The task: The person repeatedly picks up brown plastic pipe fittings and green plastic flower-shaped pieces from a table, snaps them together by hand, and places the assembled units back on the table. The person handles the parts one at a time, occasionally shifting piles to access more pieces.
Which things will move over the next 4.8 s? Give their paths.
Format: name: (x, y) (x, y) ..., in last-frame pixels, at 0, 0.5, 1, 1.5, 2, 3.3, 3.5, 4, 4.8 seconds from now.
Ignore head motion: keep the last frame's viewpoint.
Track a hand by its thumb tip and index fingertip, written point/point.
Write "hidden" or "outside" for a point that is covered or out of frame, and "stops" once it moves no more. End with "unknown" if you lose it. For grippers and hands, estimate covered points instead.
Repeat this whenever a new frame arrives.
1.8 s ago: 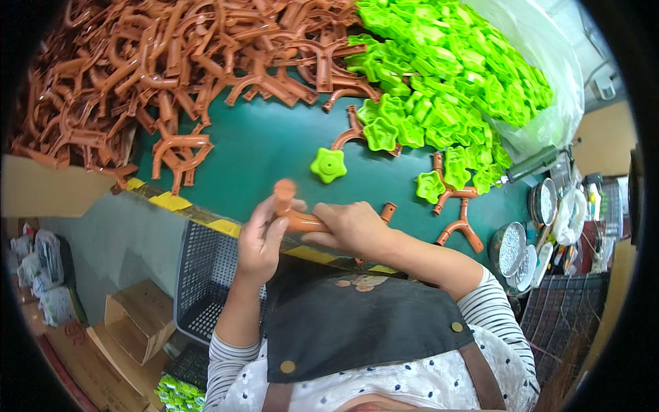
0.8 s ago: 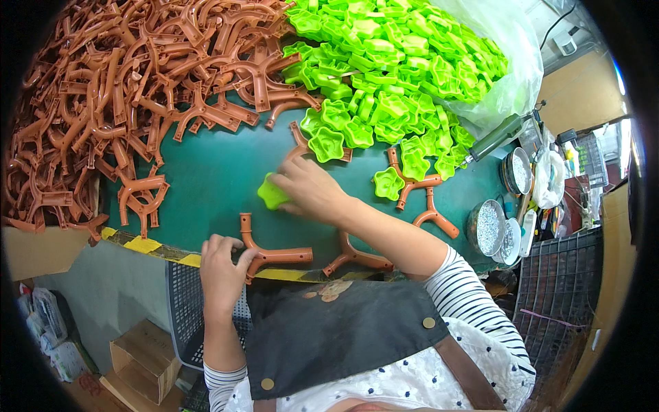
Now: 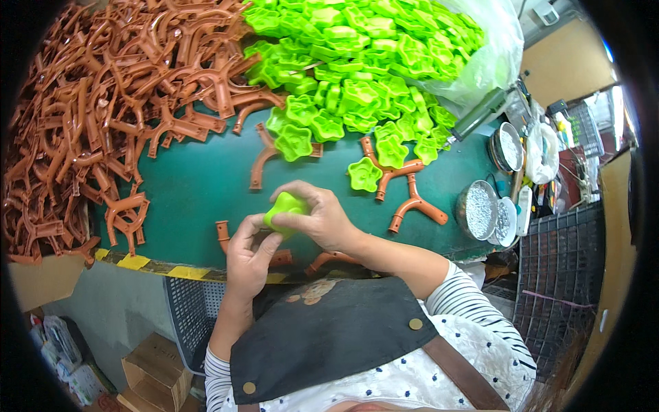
green flower-shaped piece: (285, 211) (326, 221) (428, 150) hidden hidden hidden hidden hidden hidden
green flower-shaped piece: (293, 142) (293, 142) (293, 142) (285, 120) (268, 157) stops
brown Y-shaped fitting half: (270, 151) (270, 151) (270, 151) (227, 169) (201, 182) (166, 245) (163, 265) (165, 272) (136, 280)
brown Y-shaped fitting half: (118, 207) (118, 207) (118, 207) (118, 207) (118, 207) (183, 257) (185, 261) (188, 267) (155, 275)
left hand: (279, 235)/(277, 219) (317, 239)/(314, 228) (265, 172)/(251, 160) (216, 188)/(207, 183) (169, 214)/(160, 210) (156, 247)/(172, 225) (150, 251)/(168, 223) (157, 253)/(172, 227) (155, 265)/(146, 256)
right hand: (274, 220)/(273, 199) (321, 200)/(315, 212) (426, 140)/(438, 126) (286, 143)/(285, 121) (221, 188)/(221, 199) (208, 249)/(186, 226) (213, 260)/(185, 241) (219, 263)/(191, 244) (186, 286)/(196, 256)

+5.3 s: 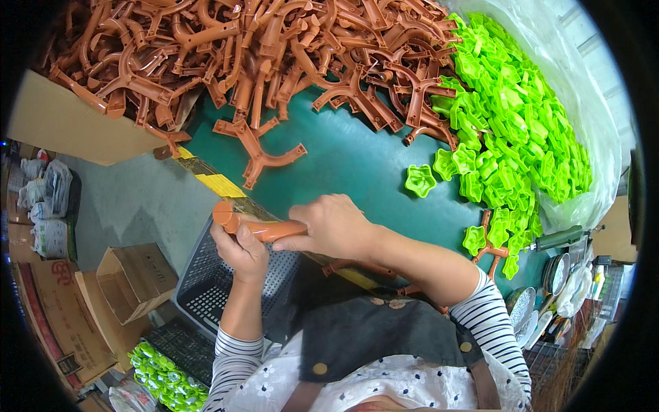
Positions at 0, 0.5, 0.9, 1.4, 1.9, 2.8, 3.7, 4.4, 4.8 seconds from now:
brown Y-shaped fitting half: (252, 229) (306, 233) (314, 237) stops
brown Y-shaped fitting half: (252, 231) (307, 234) (298, 234) hidden hidden hidden hidden hidden hidden
brown Y-shaped fitting half: (259, 159) (256, 161) (317, 104) (298, 149) (329, 171) (339, 211) (348, 215) (332, 217) (305, 206)
brown Y-shaped fitting half: (238, 129) (238, 129) (252, 149) (300, 185) (270, 180) (311, 216) (324, 219) (325, 219) (305, 209)
left hand: (237, 226)/(227, 205) (290, 203)/(278, 199) (247, 146)/(252, 125) (320, 210)/(304, 159) (275, 174)/(267, 150) (306, 200)/(316, 192) (324, 206)/(329, 199) (321, 204)/(323, 189) (296, 205)/(294, 180)
right hand: (279, 248)/(307, 226) (270, 152)/(252, 145) (330, 123)/(328, 112) (302, 171)/(304, 150) (325, 195)/(329, 161) (342, 229)/(334, 198) (347, 236)/(339, 202) (345, 228)/(335, 199) (318, 231)/(333, 199)

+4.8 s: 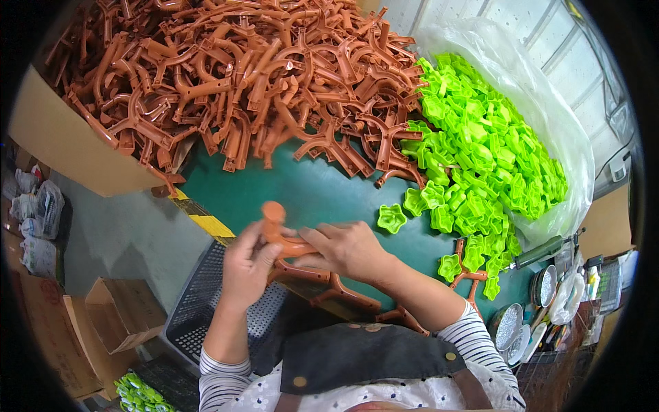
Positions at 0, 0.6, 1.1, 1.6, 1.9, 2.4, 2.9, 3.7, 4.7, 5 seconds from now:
brown Y-shaped fitting half: (285, 242) (255, 235) (239, 216) (228, 217) stops
brown Y-shaped fitting half: (285, 244) (255, 237) (239, 218) hidden hidden hidden hidden hidden hidden hidden
brown Y-shaped fitting half: (325, 142) (325, 142) (352, 145) (374, 160) (340, 177) (323, 214) (339, 218) (314, 212) (292, 192) (292, 192)
brown Y-shaped fitting half: hidden (292, 127) (292, 127) (323, 130) (338, 153) (320, 205) (330, 218) (313, 213) (294, 192) hidden
brown Y-shaped fitting half: hidden hidden hidden hidden hidden hidden hidden hidden (312, 136) (364, 144)
left hand: (277, 241)/(276, 220) (246, 226)/(245, 207) (230, 196)/(218, 181) (312, 147)/(323, 134) (308, 185)/(317, 175) (304, 193)/(310, 184) (321, 201)/(320, 187) (313, 207)/(310, 183) (283, 162)/(294, 148) (312, 169)/(308, 148)
right hand: (298, 265)/(310, 237) (275, 258)/(288, 238) (336, 161)/(343, 146) (363, 177)/(369, 168) (352, 199)/(352, 173) (327, 237)/(322, 211) (339, 241)/(332, 214) (317, 238)/(338, 218) (336, 169)/(341, 145) (375, 179)/(385, 159)

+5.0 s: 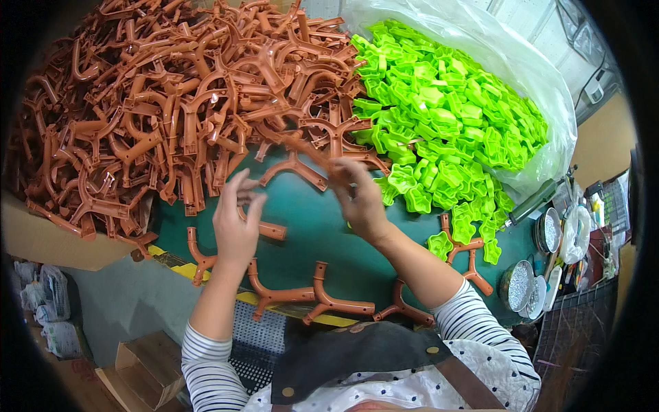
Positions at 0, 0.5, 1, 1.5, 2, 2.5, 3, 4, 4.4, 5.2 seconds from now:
brown Y-shaped fitting half: (307, 151) (328, 190) (313, 219) (331, 255) (328, 278) (310, 250) (321, 263) (304, 270) (217, 259) (204, 254)
brown Y-shaped fitting half: (293, 165) (299, 181) (300, 238) (334, 310) (301, 253) (295, 249) (305, 270) (302, 273) (216, 263) hidden
left hand: (262, 195)/(250, 175) (287, 190)/(285, 179) (271, 223)/(306, 213) (328, 267)/(329, 258) (295, 256)/(303, 250) (300, 256)/(307, 244) (297, 258)/(305, 258) (307, 275)/(303, 260) (198, 245)/(204, 245) (176, 179)/(162, 175)
right hand: (329, 184)/(333, 160) (338, 211)/(341, 186) (323, 230)/(318, 202) (349, 301)/(334, 272) (343, 266)/(335, 234) (327, 265)/(317, 237) (332, 288)/(316, 262) (327, 291)/(314, 260) (268, 264)/(261, 229) (222, 220)/(215, 196)

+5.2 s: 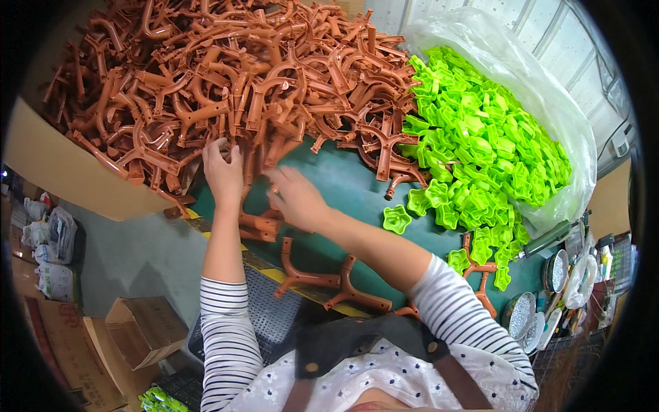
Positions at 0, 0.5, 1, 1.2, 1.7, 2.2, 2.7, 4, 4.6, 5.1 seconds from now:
brown Y-shaped fitting half: hidden (262, 141) (308, 156) (323, 179) (316, 205) (332, 240) (337, 230) (312, 257) (272, 208) (301, 197)
brown Y-shaped fitting half: (235, 149) (218, 153) (236, 141) (247, 167) (306, 215) (325, 247) (334, 237) (312, 259) (270, 210) hidden
brown Y-shaped fitting half: hidden hidden hidden hidden (284, 161) (284, 161) (284, 161) (284, 161) (284, 152) (357, 171)
left hand: (236, 148)/(222, 141) (203, 151)/(199, 149) (220, 145)/(222, 139) (225, 154)/(237, 152) (291, 178)/(306, 175) (315, 213)/(319, 203) (303, 210)/(316, 206) (305, 247)/(298, 226) (258, 177)/(256, 184) (290, 158)/(276, 152)
right hand: (271, 195)/(270, 171) (257, 130)/(262, 120) (338, 134)/(325, 136) (327, 148)/(317, 148) (314, 225)/(318, 195) (339, 241)/(342, 231) (362, 240)/(351, 225) (333, 276)/(333, 247) (293, 159)/(290, 145) (352, 186)/(349, 187)

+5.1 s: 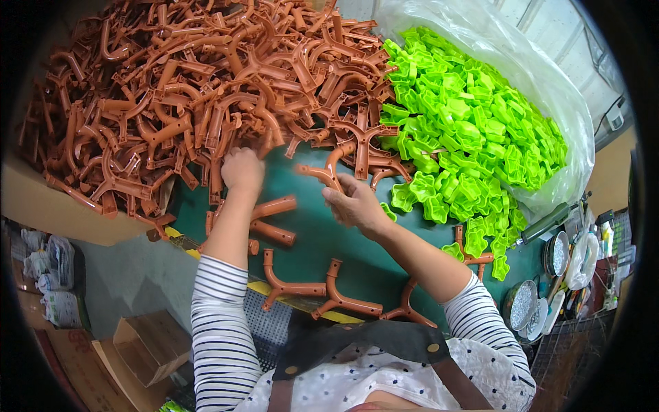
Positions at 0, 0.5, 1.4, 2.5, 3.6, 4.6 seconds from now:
brown Y-shaped fitting half: (327, 173) (305, 151) (327, 221) (253, 215) (272, 224) (272, 224)
brown Y-shaped fitting half: (252, 146) (279, 164) (306, 229) (253, 217) (273, 226) (273, 226)
brown Y-shaped fitting half: hidden hidden (262, 168) (256, 166) (393, 124) (405, 160)
left hand: (262, 163)/(247, 160) (263, 156)/(261, 150) (293, 205)/(296, 191) (238, 180)/(234, 189) (272, 199)/(254, 186) (245, 186)/(231, 175)
right hand: (325, 189)/(323, 189) (303, 165)/(307, 154) (332, 243)/(323, 213) (263, 172)/(265, 168) (382, 134)/(391, 131) (403, 180)/(401, 167)

